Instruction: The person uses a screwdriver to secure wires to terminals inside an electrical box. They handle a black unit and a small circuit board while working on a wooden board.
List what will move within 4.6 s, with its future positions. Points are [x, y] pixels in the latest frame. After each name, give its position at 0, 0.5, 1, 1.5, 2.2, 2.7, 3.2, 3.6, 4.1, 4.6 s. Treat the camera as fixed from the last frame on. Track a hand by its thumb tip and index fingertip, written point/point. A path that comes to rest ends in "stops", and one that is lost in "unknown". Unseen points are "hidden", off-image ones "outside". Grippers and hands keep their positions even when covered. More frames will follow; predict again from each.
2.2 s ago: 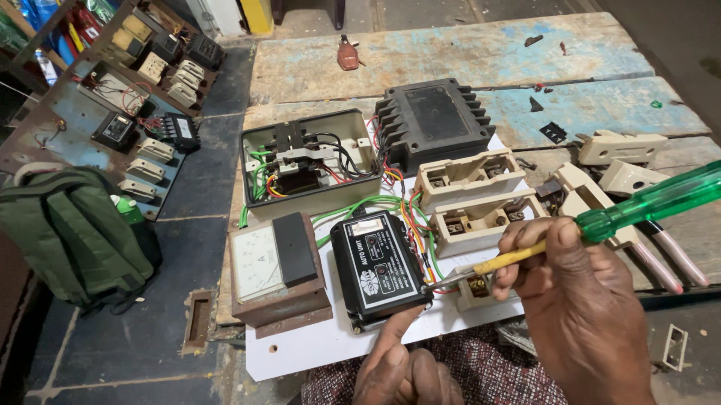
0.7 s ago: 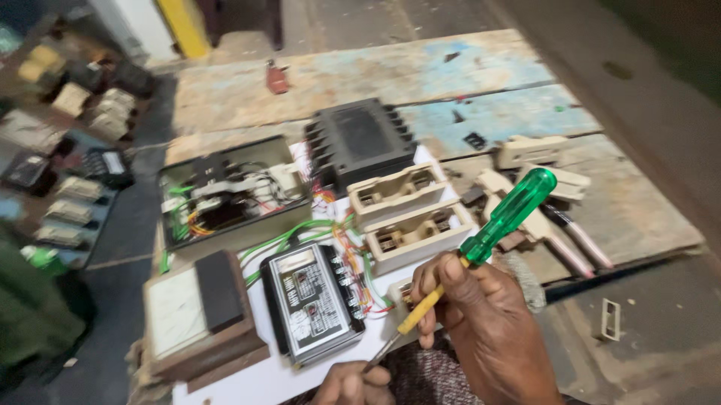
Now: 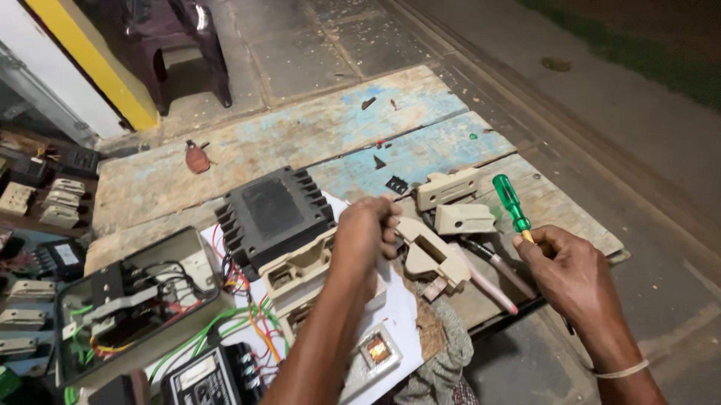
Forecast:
green-handled screwdriver with yellow shaft: [526, 234] [470, 177] [458, 178] [468, 185] [391, 260] [349, 296] stops
black auto unit cover with label: [203, 380] [203, 380] [203, 380] [203, 380] [203, 380] [203, 380] [209, 399] [200, 387] [194, 362] [197, 333]
left hand: [384, 203]/[396, 214] [384, 157]/[390, 178] [379, 140]/[393, 169] [365, 126]/[384, 152] [220, 337]/[210, 299] outside/[177, 349] outside/[171, 357] outside/[173, 358] outside/[178, 359] [127, 347]/[174, 366]
right hand: [518, 241]/[526, 245] [471, 189]/[474, 191] [460, 192]/[464, 195] [467, 201]/[475, 211] [396, 270]/[411, 262] [333, 334]/[344, 287] outside/[226, 330] [248, 378]/[226, 329] [219, 363]/[218, 328] [212, 348]/[232, 333]

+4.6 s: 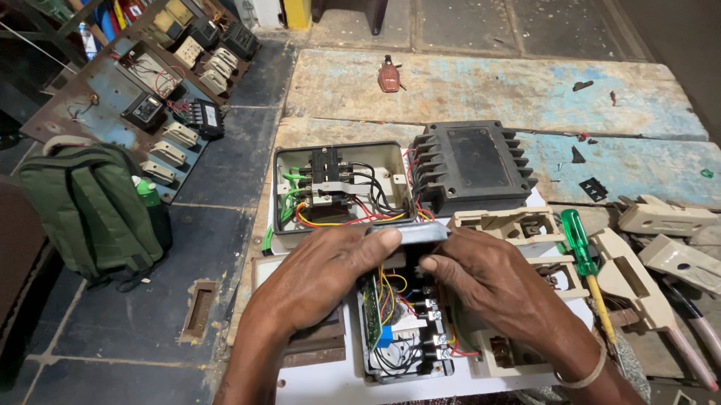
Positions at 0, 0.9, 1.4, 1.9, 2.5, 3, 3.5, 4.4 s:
black auto unit cover with label: [406, 242] [400, 224] [398, 222] [397, 221] [402, 219] [401, 226] stops
small green circuit board: [372, 312] [372, 312] [378, 304] [392, 292] [408, 284] [409, 284] [412, 281] [418, 280]
left hand: [389, 230]/[372, 262] [373, 196]/[350, 258] [369, 194]/[346, 256] [372, 189]/[344, 258] [378, 201]/[356, 253] [364, 306]/[346, 293] [373, 299]/[354, 274] [374, 297]/[359, 273]
right hand: [426, 262]/[429, 255] [432, 292]/[430, 276] [372, 331]/[407, 257] [410, 309]/[410, 263] [429, 286]/[418, 260] [428, 287]/[417, 260] [428, 285]/[418, 257] [433, 282]/[419, 256]

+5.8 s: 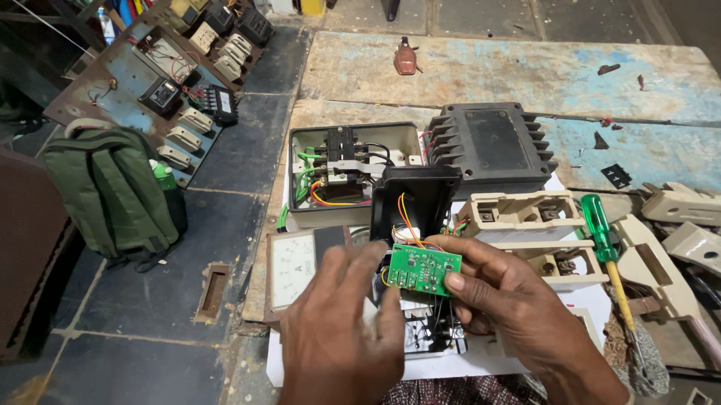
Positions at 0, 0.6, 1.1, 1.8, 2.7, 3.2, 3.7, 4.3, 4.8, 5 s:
small green circuit board: [424, 271] [407, 282] [382, 269] [379, 270] [374, 265] [380, 271] [382, 271] [379, 275] stops
left hand: [390, 294]/[377, 250] [439, 315]/[374, 235] [393, 297]/[366, 243] [390, 298]/[366, 240] [388, 295]/[370, 238] [393, 295]/[371, 235] [391, 299]/[368, 233] [387, 303]/[376, 243] [390, 292]/[386, 233] [388, 293]/[383, 233]
right hand: [449, 277]/[431, 247] [448, 311]/[432, 259] [499, 308]/[489, 265] [431, 384]/[436, 337] [440, 368]/[441, 327] [432, 371]/[437, 325] [429, 371]/[432, 319] [423, 380]/[436, 319] [422, 348]/[421, 315] [411, 342]/[418, 320]

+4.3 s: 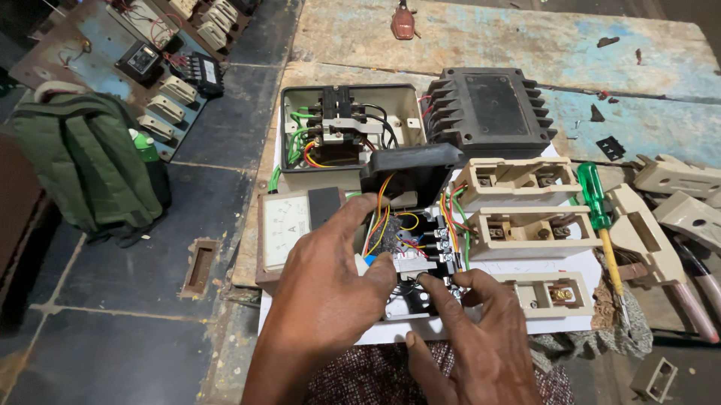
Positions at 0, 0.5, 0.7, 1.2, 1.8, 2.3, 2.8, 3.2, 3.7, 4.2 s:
left hand: [383, 263]/[372, 207] [387, 251]/[383, 194] [384, 252]/[380, 193] [379, 252]/[380, 202] [387, 251]/[372, 201] [391, 245]/[370, 192] [432, 304]/[424, 266] [417, 311]/[407, 270] [424, 322]/[423, 299] [436, 296]/[424, 289]
right hand: [416, 341]/[430, 282] [417, 308]/[417, 276] [406, 302]/[413, 281] [417, 299]/[420, 278] [416, 292]/[429, 260] [476, 303]/[477, 252] [467, 296]/[467, 271] stops

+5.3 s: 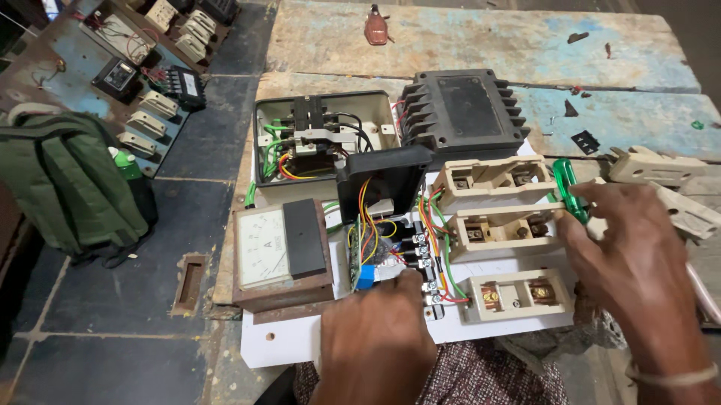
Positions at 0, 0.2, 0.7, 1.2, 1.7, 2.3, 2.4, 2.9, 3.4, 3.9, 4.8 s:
green-handled screwdriver with yellow shaft: [582, 222] [582, 222] [577, 221] [714, 214] [571, 257] [572, 272] [572, 272] [567, 276] [564, 270] [567, 273] [561, 297]
left hand: [409, 302]/[411, 274] [407, 305]/[412, 276] [412, 304]/[413, 276] [416, 282]/[409, 293] [396, 305]/[398, 292] [403, 295]/[403, 278] [403, 296]/[403, 284] [398, 299]/[393, 291] [399, 299]/[400, 289] [403, 300]/[407, 285] [404, 307]/[398, 307]
right hand: [565, 220]/[579, 200] [562, 209]/[568, 192] [570, 209]/[585, 199] [693, 211]/[671, 201] [621, 240]/[615, 226] [527, 270]/[537, 262] [523, 272]/[527, 269] [520, 268]/[510, 271] [519, 263]/[507, 264] [518, 265]/[506, 266] [506, 280]/[496, 284]

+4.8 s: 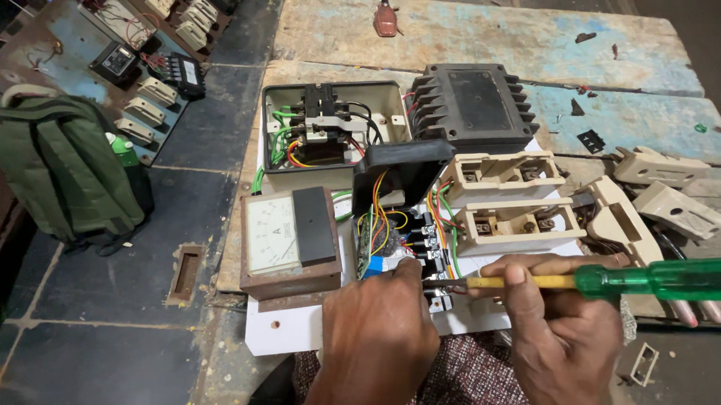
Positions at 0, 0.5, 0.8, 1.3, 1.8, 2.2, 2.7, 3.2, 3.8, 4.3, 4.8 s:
green-handled screwdriver with yellow shaft: [577, 281] [574, 293] [585, 282] [565, 294] [569, 279] [610, 286] [604, 289] [600, 290] [592, 283] stops
left hand: [413, 296]/[407, 296] [414, 304]/[406, 296] [413, 311]/[408, 297] [418, 302]/[415, 294] [421, 300]/[414, 294] [415, 290]/[411, 293] [415, 278]/[416, 280] [413, 275]/[411, 277] [408, 288]/[404, 275] [415, 292]/[410, 275] [420, 292]/[417, 273]
right hand: [515, 271]/[505, 275] [510, 275]/[525, 274] [523, 269]/[504, 272] [512, 274]/[518, 270] [510, 266]/[500, 271] [547, 264]/[556, 266] [548, 270]/[561, 272] [548, 272]/[568, 269] [537, 267]/[563, 265] stops

